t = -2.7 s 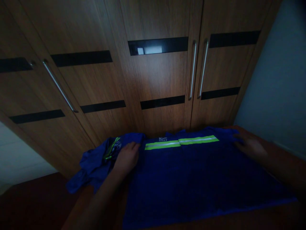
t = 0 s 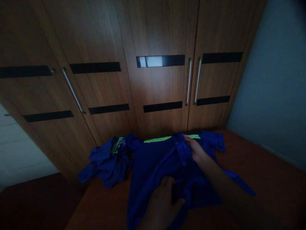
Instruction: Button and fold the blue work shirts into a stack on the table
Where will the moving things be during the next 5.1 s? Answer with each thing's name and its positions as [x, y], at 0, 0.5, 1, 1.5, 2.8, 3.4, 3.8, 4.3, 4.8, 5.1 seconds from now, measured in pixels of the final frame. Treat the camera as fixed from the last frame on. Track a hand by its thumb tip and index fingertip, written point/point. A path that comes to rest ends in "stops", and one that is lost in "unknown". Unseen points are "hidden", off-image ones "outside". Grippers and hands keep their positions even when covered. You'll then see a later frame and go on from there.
left hand: [181, 204]/[178, 186] [174, 208]/[184, 189] [165, 206]/[173, 183] [171, 195]/[180, 187] [178, 195]/[180, 198] [176, 188]/[181, 188] [177, 191]/[184, 198] [176, 192]/[180, 199] [175, 185]/[176, 200] [174, 186]/[175, 200]
right hand: [182, 139]/[178, 138] [191, 173]/[198, 180] [189, 172]/[185, 175] [185, 175]/[182, 172] [186, 189]/[182, 187] [182, 191]/[178, 188] [184, 190]/[178, 185] [180, 187]/[176, 189] [180, 185]/[176, 190] [181, 189]/[178, 195]

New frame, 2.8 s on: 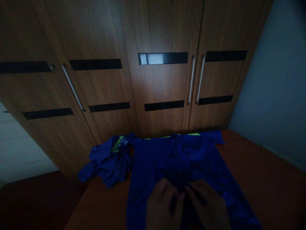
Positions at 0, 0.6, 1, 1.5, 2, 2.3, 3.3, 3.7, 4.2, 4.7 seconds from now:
left hand: [181, 196]/[182, 199] [179, 189]/[183, 189] [179, 192]/[187, 199] [179, 192]/[183, 199] [177, 185]/[179, 200] [177, 186]/[177, 201] [156, 185]/[157, 183] [193, 189]/[193, 175] [179, 179]/[187, 181] [177, 180]/[186, 183]
right hand: [189, 190]/[184, 188] [185, 191]/[180, 189] [186, 191]/[180, 185] [183, 188]/[178, 189] [183, 186]/[179, 191] [184, 190]/[180, 195] [219, 176]/[214, 166] [194, 172]/[189, 171] [189, 178]/[187, 180] [189, 175]/[185, 178]

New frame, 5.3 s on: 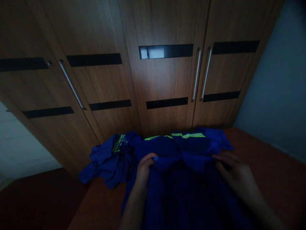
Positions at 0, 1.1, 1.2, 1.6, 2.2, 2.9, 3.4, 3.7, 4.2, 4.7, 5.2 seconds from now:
blue work shirt with reflective stripes: [185, 176] [182, 176] [181, 177] stops
left hand: [156, 160]/[160, 159] [176, 174]/[179, 175] [175, 171]/[180, 175] [176, 172]/[181, 178] [156, 158]/[159, 162] [175, 171]/[174, 169] [172, 170]/[177, 173] [172, 170]/[178, 174] [171, 172]/[176, 177] [172, 172]/[176, 176] [154, 159]/[158, 161]
right hand: [217, 161]/[212, 158] [184, 174]/[181, 174] [183, 173]/[179, 173] [184, 171]/[181, 173] [205, 162]/[200, 160] [187, 171]/[179, 167] [181, 170]/[176, 169] [181, 169]/[176, 167] [181, 171]/[175, 167] [181, 171]/[175, 168] [206, 159]/[202, 155]

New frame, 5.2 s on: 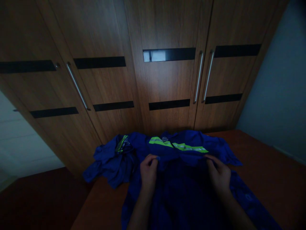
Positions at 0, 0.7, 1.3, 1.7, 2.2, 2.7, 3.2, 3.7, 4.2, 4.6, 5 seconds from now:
blue work shirt with reflective stripes: [183, 179] [183, 179] [184, 180] [182, 182] [183, 181] [182, 181] [182, 180] [182, 182] [183, 182] [190, 179] [187, 184]
left hand: [157, 159]/[160, 161] [178, 172]/[179, 168] [174, 169]/[180, 167] [174, 169]/[180, 168] [174, 167]/[179, 164] [155, 165]/[157, 168] [174, 172]/[179, 166] [174, 168]/[178, 166] [174, 168]/[181, 165] [140, 162]/[145, 157] [159, 203]/[162, 181]
right hand: [209, 160]/[204, 157] [185, 164]/[180, 159] [190, 161]/[186, 160] [183, 169]/[178, 167] [192, 159]/[189, 156] [203, 159]/[199, 156] [183, 169]/[179, 168] [182, 167]/[179, 167] [182, 165]/[179, 163] [245, 141]/[243, 140] [224, 176]/[218, 174]

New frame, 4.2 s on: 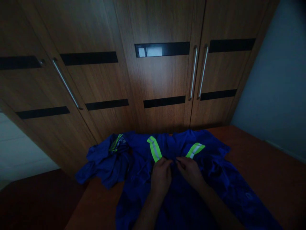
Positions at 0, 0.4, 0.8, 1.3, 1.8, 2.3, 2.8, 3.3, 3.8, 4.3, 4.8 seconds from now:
blue work shirt with reflective stripes: [178, 179] [185, 176] [182, 181] [180, 179] [122, 132] [113, 149] [115, 153] [115, 153] [113, 156] stops
left hand: [169, 166]/[175, 162] [133, 161]/[138, 156] [154, 201]/[156, 179] [174, 178]/[173, 160] [118, 133]/[118, 117] [111, 163]/[124, 150] [122, 165]/[130, 151] [136, 156]/[139, 143] [170, 166]/[173, 164] [170, 170]/[175, 166] [171, 170]/[175, 167]
right hand: [177, 162]/[174, 160] [238, 136]/[236, 135] [218, 171]/[212, 169] [176, 179]/[168, 173] [181, 186]/[173, 173] [180, 190]/[170, 178] [180, 191]/[169, 182] [178, 185]/[171, 177] [166, 162]/[162, 166] [168, 166]/[165, 171] [169, 165]/[166, 170]

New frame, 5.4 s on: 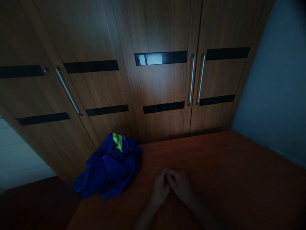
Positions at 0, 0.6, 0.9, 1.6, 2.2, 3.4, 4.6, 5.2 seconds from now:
left hand: [171, 178]/[175, 175] [170, 173]/[175, 174] [170, 173]/[174, 178] [170, 173]/[175, 177] [170, 174]/[173, 182] [168, 170]/[168, 181] [170, 173]/[166, 185] [170, 175]/[171, 175]
right hand: [169, 173]/[165, 178] [168, 171]/[167, 175] [168, 171]/[167, 177] [167, 169]/[171, 179] [167, 171]/[173, 180] [166, 174]/[169, 184] [166, 174]/[169, 182] [168, 171]/[168, 176]

